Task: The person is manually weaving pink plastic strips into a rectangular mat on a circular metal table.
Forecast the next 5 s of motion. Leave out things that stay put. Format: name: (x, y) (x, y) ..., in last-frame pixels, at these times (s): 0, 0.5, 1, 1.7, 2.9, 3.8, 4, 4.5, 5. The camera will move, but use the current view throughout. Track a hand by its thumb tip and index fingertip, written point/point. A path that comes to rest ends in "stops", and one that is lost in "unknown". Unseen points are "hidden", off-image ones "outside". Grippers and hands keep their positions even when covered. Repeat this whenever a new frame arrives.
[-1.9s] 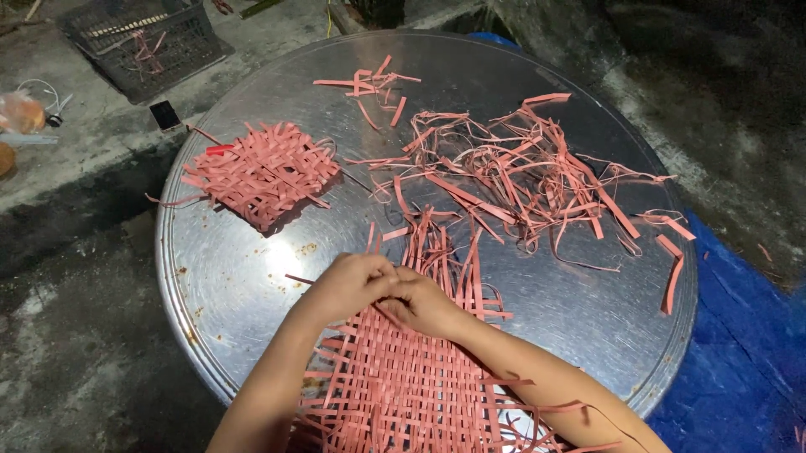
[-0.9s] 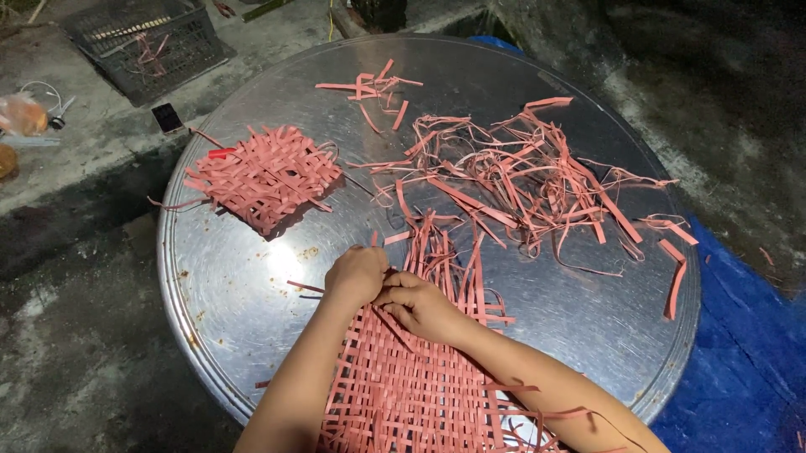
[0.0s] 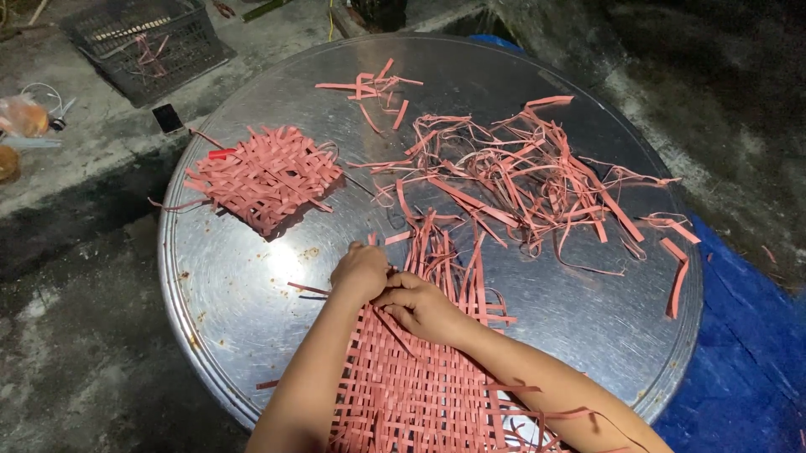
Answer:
left hand: (373, 277)/(378, 271) (369, 278)/(375, 270) (375, 278)/(374, 279) (385, 278)/(381, 277) (369, 319)/(366, 320) (375, 326)/(386, 325) (367, 311)/(371, 296) (348, 310)/(360, 299) (373, 323)/(365, 300)

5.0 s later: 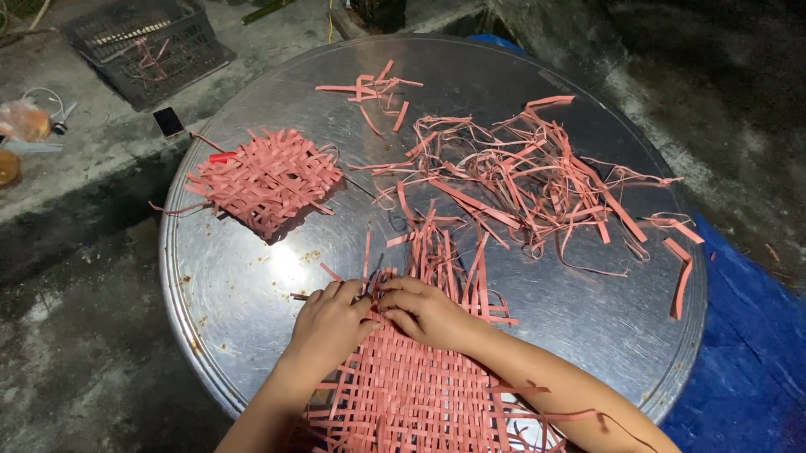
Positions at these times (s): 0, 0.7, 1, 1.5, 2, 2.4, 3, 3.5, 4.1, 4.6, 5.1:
left hand: (376, 325)/(367, 302) (355, 321)/(361, 297) (367, 305)/(377, 298) (379, 297)/(387, 295) (370, 276)/(374, 274) (379, 268)/(379, 269) (376, 269)/(379, 266) (366, 277)/(369, 278) (350, 308)/(354, 312) (362, 314)/(380, 297) (367, 307)/(367, 301)
right hand: (388, 313)/(378, 307) (381, 316)/(367, 294) (378, 321)/(372, 318) (382, 325)/(385, 324) (376, 323)/(358, 296) (378, 323)/(357, 298) (377, 322)/(361, 301) (376, 321)/(361, 299) (382, 324)/(364, 289) (385, 328)/(372, 282) (390, 308)/(379, 274)

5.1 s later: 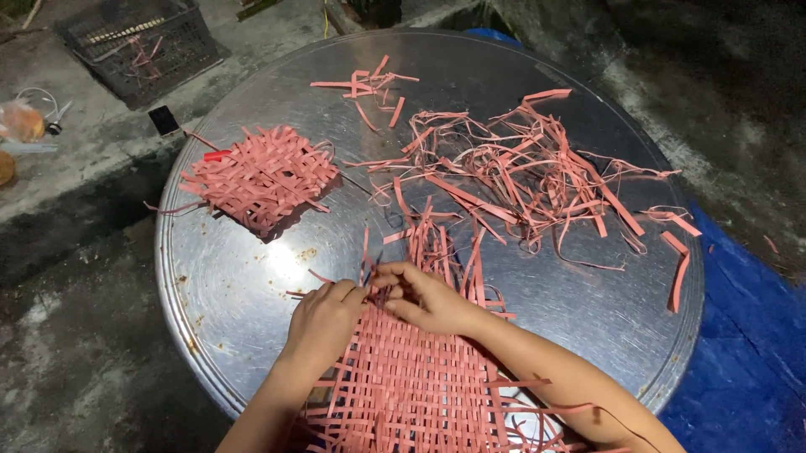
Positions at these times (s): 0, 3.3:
large pink woven mat: (408, 371) (434, 357)
right hand: (386, 304)/(374, 270) (654, 410)/(621, 379)

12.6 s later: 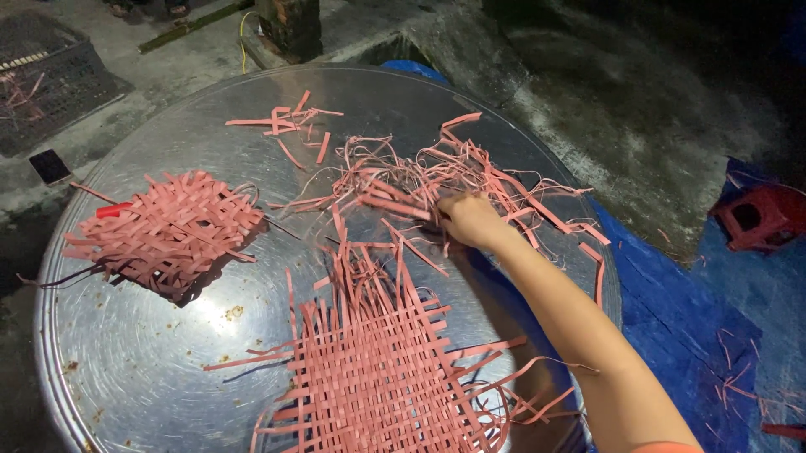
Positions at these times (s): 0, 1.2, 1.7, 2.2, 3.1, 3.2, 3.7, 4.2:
long pink plastic strip: (422, 214) (450, 169) (541, 218) (458, 359) (427, 362) (420, 368) (397, 399) outside
right hand: (445, 224)/(444, 215) (483, 163)/(482, 174) (569, 201)/(570, 211) (543, 307)/(524, 299) (520, 342)/(499, 329) (529, 353)/(501, 337) (563, 351)/(522, 318) (569, 407)/(499, 409)

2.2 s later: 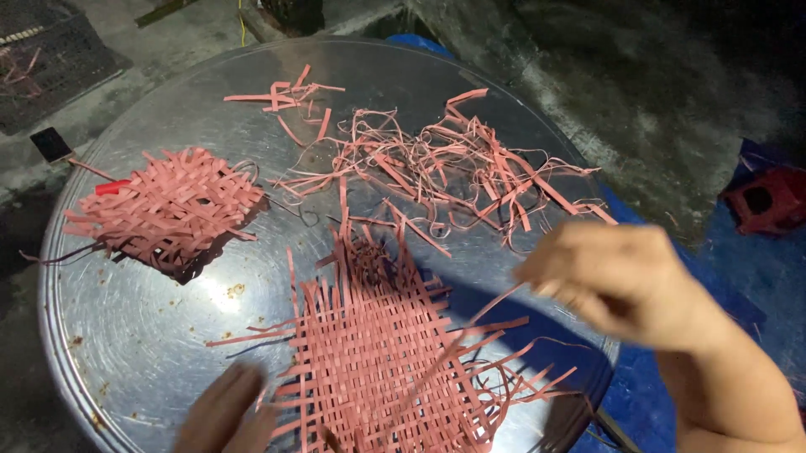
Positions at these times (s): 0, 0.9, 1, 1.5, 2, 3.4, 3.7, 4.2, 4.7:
long pink plastic strip: (460, 340) (428, 343) (421, 349) (398, 379) outside (432, 241) (433, 244) (439, 246) (436, 266)
right hand: (549, 288)/(529, 280) (524, 324)/(503, 310) (534, 335)/(505, 318) (568, 334)/(527, 300) (575, 391)/(502, 391) (409, 262)/(411, 257) (413, 259)/(432, 257) (426, 254)/(429, 244) (435, 282)/(430, 282)

